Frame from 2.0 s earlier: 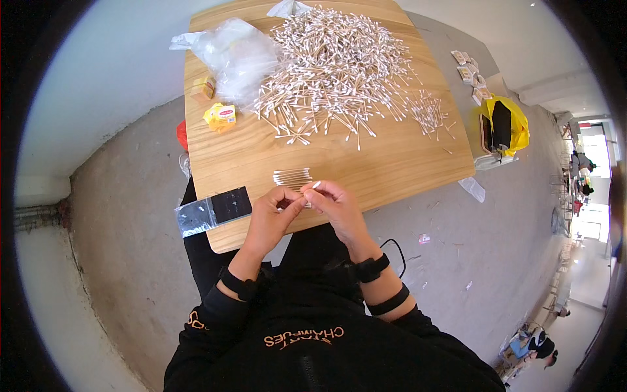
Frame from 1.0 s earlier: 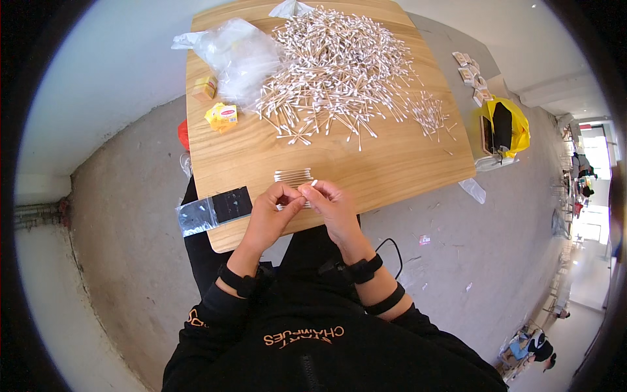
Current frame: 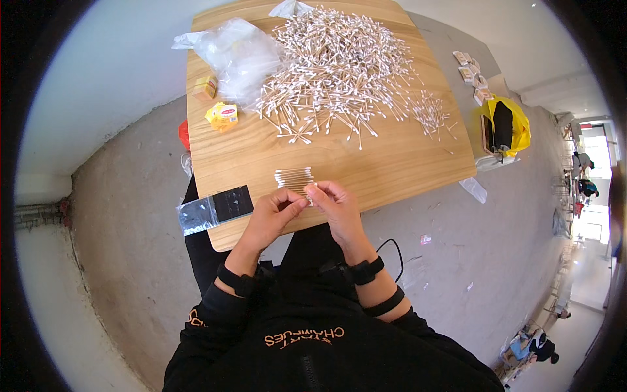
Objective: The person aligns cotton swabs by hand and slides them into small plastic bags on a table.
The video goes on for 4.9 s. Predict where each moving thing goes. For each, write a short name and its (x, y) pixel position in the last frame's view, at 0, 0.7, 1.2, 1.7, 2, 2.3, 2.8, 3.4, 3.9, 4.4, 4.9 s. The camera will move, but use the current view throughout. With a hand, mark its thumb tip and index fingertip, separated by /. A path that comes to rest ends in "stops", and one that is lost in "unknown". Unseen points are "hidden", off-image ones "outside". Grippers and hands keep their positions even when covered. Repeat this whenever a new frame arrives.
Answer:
right hand: (310, 189)/(306, 187) (310, 190)/(307, 186) (313, 186)/(306, 186) (307, 189)/(303, 187) (312, 187)/(308, 185) (309, 191)/(305, 187) (311, 191)/(308, 190) (316, 193)/(315, 183) (340, 178)/(337, 172) (330, 181)/(324, 179) (324, 189)/(325, 176)

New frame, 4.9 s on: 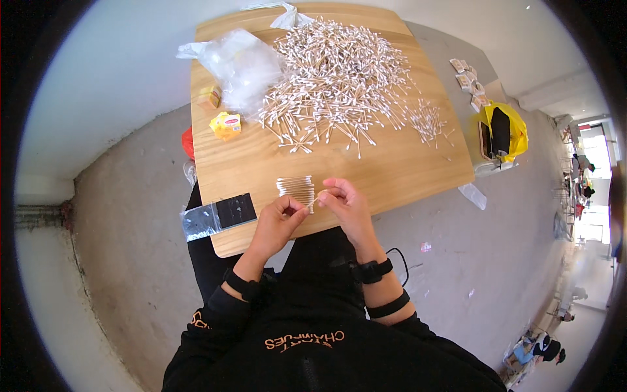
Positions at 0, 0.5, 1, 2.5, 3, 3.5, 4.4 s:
right hand: (323, 195)/(324, 183) (323, 198)/(320, 193) (363, 184)/(358, 180) (349, 184)/(354, 171) (328, 193)/(327, 194) (320, 193)/(317, 191) (315, 199)/(310, 197)

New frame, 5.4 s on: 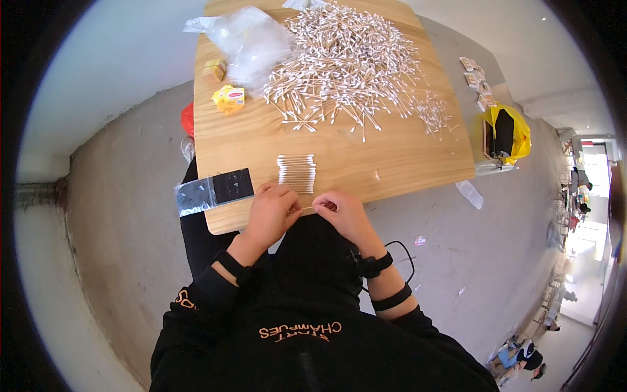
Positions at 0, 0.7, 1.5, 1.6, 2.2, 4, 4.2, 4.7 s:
row of aligned cotton swabs: (297, 176) (298, 178) (301, 178) (302, 177) (301, 182) (240, 184) stops
left hand: (299, 211)/(292, 208) (317, 225)/(299, 175) (316, 226)/(300, 175) (315, 227)/(301, 176) (313, 228)/(304, 174) (248, 201)/(235, 172) (251, 201)/(236, 171) (256, 201)/(232, 171)
right hand: (316, 208)/(318, 206) (330, 186)/(330, 181) (320, 191)/(323, 186) (321, 188)/(324, 184) (321, 171)/(322, 168) (257, 161)/(258, 147) (270, 152)/(265, 141) (251, 152)/(257, 132)

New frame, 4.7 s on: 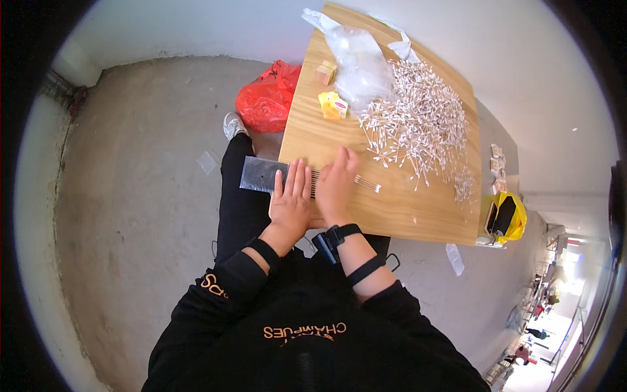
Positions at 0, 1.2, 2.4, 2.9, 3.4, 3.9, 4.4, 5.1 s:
row of aligned cotton swabs: (310, 183) (297, 180) stops
small clear plastic bag: (260, 174) (280, 177) hidden (245, 170) (269, 178) (276, 185) (272, 183) (268, 176)
left hand: (313, 203)/(306, 168) (283, 177)/(274, 176) (285, 171)/(274, 170) (285, 166)/(277, 161) (275, 165)/(275, 154) (289, 169)/(287, 168) (281, 162)/(285, 148) (266, 164)/(267, 167)
right hand: (333, 160)/(344, 146) (315, 161)/(316, 144) (307, 162)/(306, 145) (306, 164)/(306, 142) (306, 162)/(304, 144) (306, 161)/(304, 142) (305, 161)/(305, 143) (327, 166)/(333, 148)

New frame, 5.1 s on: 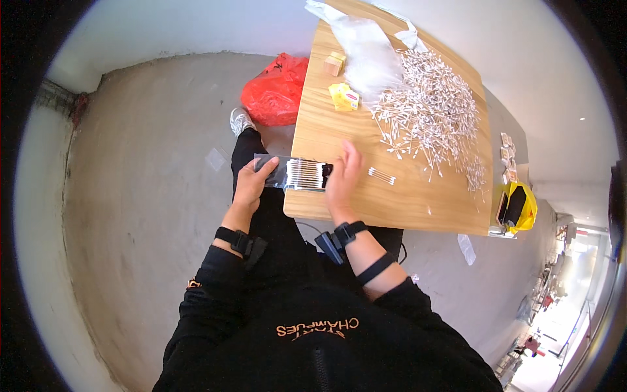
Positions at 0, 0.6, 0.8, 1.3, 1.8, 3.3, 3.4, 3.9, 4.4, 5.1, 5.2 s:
row of aligned cotton swabs: (306, 173) (305, 174) (304, 174) (306, 174) (305, 173) (291, 173) (279, 174) (281, 172) (280, 170) (284, 176) (294, 175)
small clear plastic bag: (278, 171) (278, 172) (277, 172) (276, 172) (275, 172) (270, 174) (256, 174) (259, 167) (257, 166) (261, 172) (273, 172)
cotton swab: (312, 189) (313, 190) (316, 193) (370, 178) hidden hidden hidden hidden hidden hidden hidden
yellow and white label card: hidden hidden hidden hidden hidden hidden hidden (348, 92) (338, 145) (322, 167) (335, 171)
left hand: (276, 160)/(277, 162) (279, 162)/(278, 163) (278, 163)/(278, 163) (265, 156)/(268, 160) (266, 156)/(269, 162) (250, 156)/(264, 161) (236, 154)/(254, 157) (238, 151)/(249, 153) (235, 149)/(250, 150) (248, 156)/(258, 154) (261, 152)/(269, 152)
right hand: (338, 159)/(344, 141) (330, 195)/(334, 190) (332, 198)/(335, 195) (383, 191)/(385, 189) (373, 169)/(373, 161) (344, 102)/(350, 106) (330, 101)/(336, 104) (344, 95)/(345, 102) (328, 146)/(332, 134) (319, 165)/(317, 162) (336, 169)/(333, 161)

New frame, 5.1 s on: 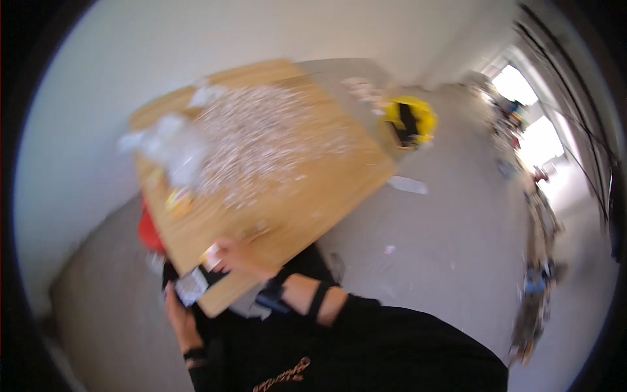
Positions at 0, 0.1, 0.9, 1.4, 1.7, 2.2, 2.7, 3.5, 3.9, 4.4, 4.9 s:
yellow and white label card: (212, 257) (221, 253) (207, 272) (200, 276) (193, 279) stops
small bunch of cotton swabs: hidden hidden hidden hidden hidden (252, 193) (250, 198) (258, 218) (241, 221) (244, 224) (248, 227)
left hand: (170, 285)/(175, 278) (175, 276)/(181, 271) (182, 274)/(184, 273) (181, 274)/(186, 274) (179, 274)/(185, 275) (197, 263)/(166, 255) unknown
right hand: (213, 256)/(212, 253) (225, 248)/(221, 244) (213, 265)/(213, 259) (206, 265)/(209, 251) (193, 265)/(197, 246) (284, 200)/(281, 196) (251, 204)/(251, 190) (253, 207)/(256, 202) (244, 201)/(249, 199) (241, 199)/(246, 191) (249, 213)/(250, 211)

